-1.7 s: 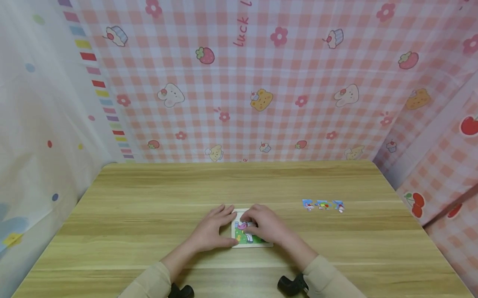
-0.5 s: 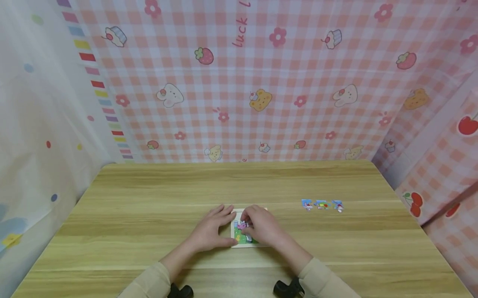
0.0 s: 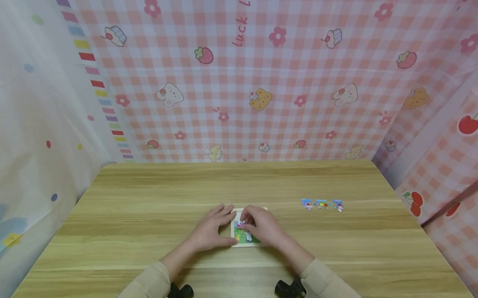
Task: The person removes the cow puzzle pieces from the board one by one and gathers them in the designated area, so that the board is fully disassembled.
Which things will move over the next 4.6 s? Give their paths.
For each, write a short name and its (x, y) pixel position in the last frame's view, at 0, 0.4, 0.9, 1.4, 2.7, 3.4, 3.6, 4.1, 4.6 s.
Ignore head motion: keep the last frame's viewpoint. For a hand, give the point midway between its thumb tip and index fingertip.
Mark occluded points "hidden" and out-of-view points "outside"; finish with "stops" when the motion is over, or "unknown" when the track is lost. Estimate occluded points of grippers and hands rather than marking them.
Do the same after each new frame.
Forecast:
pink cow-muzzle puzzle piece: (240, 224) (243, 225) (270, 222) (300, 221) (311, 217) stops
right hand: (240, 220) (243, 219) (267, 218) (296, 215) (308, 211) (309, 212) (309, 211) (298, 210) (268, 220)

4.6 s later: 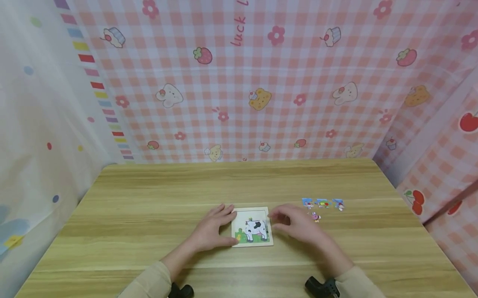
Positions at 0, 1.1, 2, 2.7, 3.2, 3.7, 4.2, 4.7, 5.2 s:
white cow-body puzzle piece: (250, 225) (250, 225) (251, 226) (251, 226) (251, 225) (251, 225) (252, 222) (264, 218) (285, 220)
right hand: (268, 219) (246, 225) (246, 224) (247, 224) (247, 223) (246, 222) (248, 217) (260, 211) (281, 212)

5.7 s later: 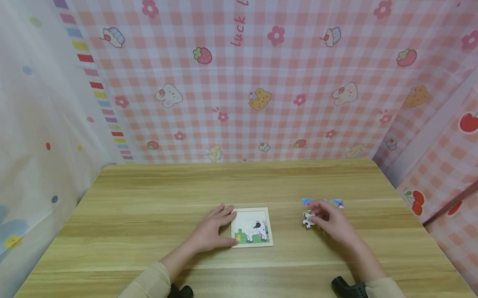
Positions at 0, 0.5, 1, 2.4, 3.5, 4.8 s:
white cow-body puzzle piece: (308, 219) (324, 219) (329, 220) hidden (329, 219) (329, 219)
right hand: (303, 210) (318, 210) (322, 212) (307, 211) (264, 220) (254, 224)

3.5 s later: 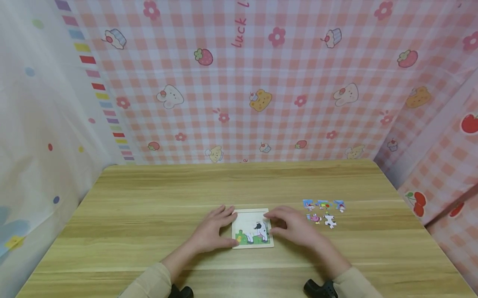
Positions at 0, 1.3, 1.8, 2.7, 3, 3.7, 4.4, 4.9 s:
black-spotted cow puzzle piece: (261, 226) (260, 227) (261, 226) (261, 227) (262, 227) (268, 223) (303, 220) (324, 219)
right hand: (264, 221) (255, 225) (255, 225) (257, 223) (257, 222) (264, 218) (297, 215) (318, 213)

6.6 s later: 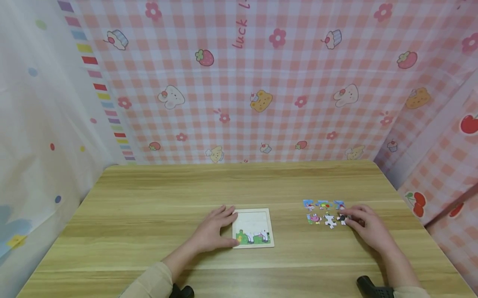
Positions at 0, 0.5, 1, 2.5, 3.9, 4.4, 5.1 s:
right hand: (337, 213) (338, 212) (327, 211) (248, 229) (239, 235) stops

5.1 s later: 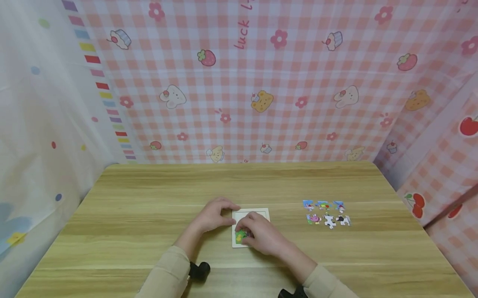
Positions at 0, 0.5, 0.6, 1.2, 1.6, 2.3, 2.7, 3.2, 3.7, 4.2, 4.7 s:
green and yellow corner puzzle piece: (241, 237) (241, 236) (241, 237) (250, 233) (270, 230) (306, 235) (314, 235) (316, 234) (315, 234) (315, 234) hidden
right hand: (238, 233) (238, 233) (238, 232) (247, 229) (265, 225) (298, 227) (305, 229) (307, 228) (307, 228) (307, 228) (289, 225)

